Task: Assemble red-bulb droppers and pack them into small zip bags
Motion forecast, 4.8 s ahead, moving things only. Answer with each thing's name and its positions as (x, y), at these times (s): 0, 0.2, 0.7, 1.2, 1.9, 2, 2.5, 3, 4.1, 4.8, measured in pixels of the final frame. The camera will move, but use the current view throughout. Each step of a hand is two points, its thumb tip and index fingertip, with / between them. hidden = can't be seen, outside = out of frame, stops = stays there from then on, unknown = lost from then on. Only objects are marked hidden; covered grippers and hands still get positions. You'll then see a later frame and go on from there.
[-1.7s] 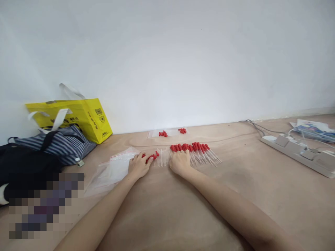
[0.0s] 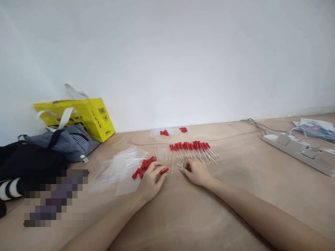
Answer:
red rubber bulb: (164, 171) (165, 173) (165, 171) (165, 172) (167, 178) (167, 178) (167, 174) (182, 146) hidden hidden
clear glass dropper tube: (182, 167) (182, 166) (177, 171) (175, 173) (175, 177) (174, 177) (175, 174) hidden hidden hidden
red rubber bulb: hidden hidden hidden hidden hidden hidden hidden hidden (152, 159) (166, 176)
clear glass dropper tube: hidden hidden hidden hidden hidden hidden hidden hidden (179, 164) (178, 174)
left hand: (164, 173)/(167, 169) (166, 174)/(168, 172) (166, 173)/(167, 173) (166, 172)/(168, 174) (169, 177)/(170, 181) (169, 177)/(170, 181) (168, 174)/(168, 177) (153, 167)/(152, 159) (158, 163)/(160, 162) (167, 178)/(169, 176)
right hand: (182, 169)/(186, 170) (184, 166)/(185, 168) (180, 172)/(177, 174) (179, 173)/(177, 176) (178, 176)/(177, 179) (176, 176)/(176, 179) (178, 175)/(176, 176) (187, 150)/(186, 150) (185, 167)/(185, 169) (184, 173)/(180, 174)

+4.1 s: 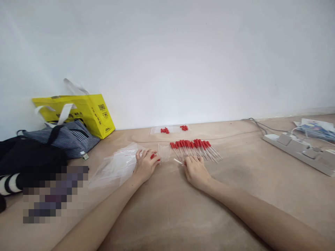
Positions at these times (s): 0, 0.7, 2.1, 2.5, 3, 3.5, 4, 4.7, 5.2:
red rubber bulb: (153, 156) (167, 174) (166, 173) (167, 177) (165, 174) (166, 176) (172, 146) hidden hidden
clear glass dropper tube: (180, 162) (178, 172) (175, 174) (175, 176) (175, 174) (176, 173) hidden hidden hidden
left hand: (158, 160)/(160, 160) (168, 175)/(169, 174) (166, 173)/(169, 175) (168, 175)/(171, 179) (169, 174)/(168, 173) (169, 176)/(168, 176) (150, 166)/(149, 158) (149, 167)/(150, 161) (152, 165)/(153, 161)
right hand: (186, 165)/(185, 167) (185, 171)/(180, 172) (184, 176)/(178, 177) (183, 177)/(176, 178) (176, 175)/(174, 174) (179, 174)/(177, 175) (175, 155)/(174, 153) (170, 150)/(171, 151) (178, 154)/(179, 154)

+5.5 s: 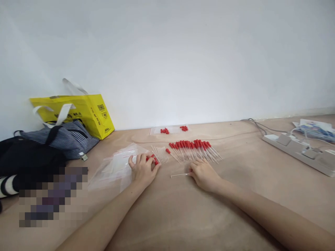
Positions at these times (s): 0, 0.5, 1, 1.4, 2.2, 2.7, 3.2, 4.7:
red rubber bulb: hidden (151, 164) (159, 176) (164, 171) (166, 172) (164, 171) (167, 177) (174, 156)
clear glass dropper tube: (180, 175) (179, 175) (180, 174) (177, 171) (172, 179) (176, 171) (176, 177) (181, 161)
left hand: (159, 163)/(155, 164) (153, 166)/(152, 167) (161, 176)/(161, 173) (165, 172)/(166, 173) (167, 173)/(170, 173) (165, 171)/(168, 171) (168, 177)/(170, 179) (160, 169)/(156, 155)
right hand: (191, 173)/(191, 174) (183, 175)/(186, 176) (187, 173)/(182, 173) (185, 174)/(179, 175) (179, 181)/(173, 181) (182, 175)/(177, 176) (187, 179)/(178, 179) (183, 163)/(179, 162)

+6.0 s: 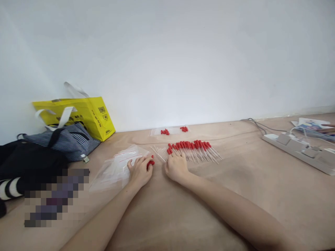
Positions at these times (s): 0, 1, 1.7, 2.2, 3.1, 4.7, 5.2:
red rubber bulb: (150, 163) (169, 177) (167, 171) (167, 172) (171, 177) (175, 153) (174, 153)
clear glass dropper tube: hidden (182, 169) (179, 171) (178, 173) (179, 177) (180, 159) hidden
bunch of clear glass tubes: (159, 154) (159, 154) (159, 154) (159, 154) (159, 154) hidden (163, 164)
left hand: (149, 165)/(154, 163) (167, 177)/(171, 178) (166, 173)/(170, 171) (169, 173)/(171, 173) (173, 176)/(174, 179) unknown
right hand: (167, 164)/(169, 162) (187, 168)/(187, 170) (184, 172)/(179, 172) (183, 175)/(178, 176) (181, 177)/(177, 178) (179, 159)/(180, 163) (173, 162)/(175, 164)

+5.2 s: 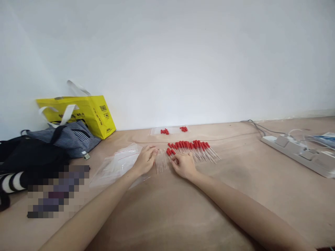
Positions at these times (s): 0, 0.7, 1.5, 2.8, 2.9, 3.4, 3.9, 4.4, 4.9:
red rubber bulb: hidden (148, 162) (164, 164) (167, 173) (167, 173) (170, 179) (166, 176) (164, 161) (167, 154)
clear glass dropper tube: hidden hidden (182, 173) (176, 173) (175, 174) (177, 179) (176, 176) (174, 167) (173, 159)
left hand: (157, 151)/(160, 151) (151, 162)/(153, 162) (164, 166)/(166, 162) (168, 173)/(171, 174) (168, 174)/(171, 175) (171, 181)/(174, 184) (168, 175)/(170, 178) (161, 167)/(162, 160) (148, 163)/(147, 159)
right hand: (172, 161)/(173, 163) (173, 157)/(173, 156) (185, 176)/(187, 172) (181, 177)/(177, 178) (182, 177)/(177, 179) (182, 180)/(176, 182) (180, 177)/(178, 178) (178, 169)/(179, 173) (177, 153)/(179, 156)

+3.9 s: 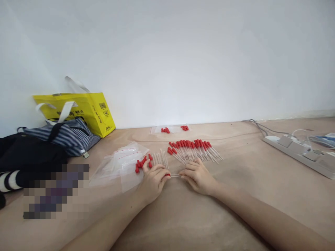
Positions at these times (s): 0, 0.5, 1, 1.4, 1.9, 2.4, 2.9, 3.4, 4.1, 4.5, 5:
red rubber bulb: (167, 176) (165, 160) (168, 153) stops
clear glass dropper tube: (177, 176) (175, 166) (174, 158) (175, 159) stops
red rubber bulb: hidden hidden hidden hidden (140, 162) (138, 161) (168, 169) (168, 168) (170, 178) (170, 180) (165, 177)
clear glass dropper tube: hidden hidden hidden hidden hidden (179, 162) (181, 166) (178, 170) (177, 177) (177, 179) (176, 177)
left hand: (169, 175)/(171, 177) (162, 166)/(163, 159) (148, 163)/(147, 158) (145, 161)/(145, 158) (146, 159)/(142, 161) (142, 156)/(141, 158) (165, 170)/(169, 168) (167, 170)/(170, 170) (170, 178)/(172, 180) (172, 180)/(173, 184) (169, 175)/(168, 179)
right hand: (181, 177)/(179, 177) (179, 169)/(180, 172) (178, 152)/(180, 155) (172, 154)/(174, 154) (166, 158)/(169, 160) (182, 164)/(182, 167) (189, 170)/(183, 169) (184, 174)/(176, 171) (187, 177)/(179, 179) (184, 180)/(177, 182) (178, 179)/(174, 180)

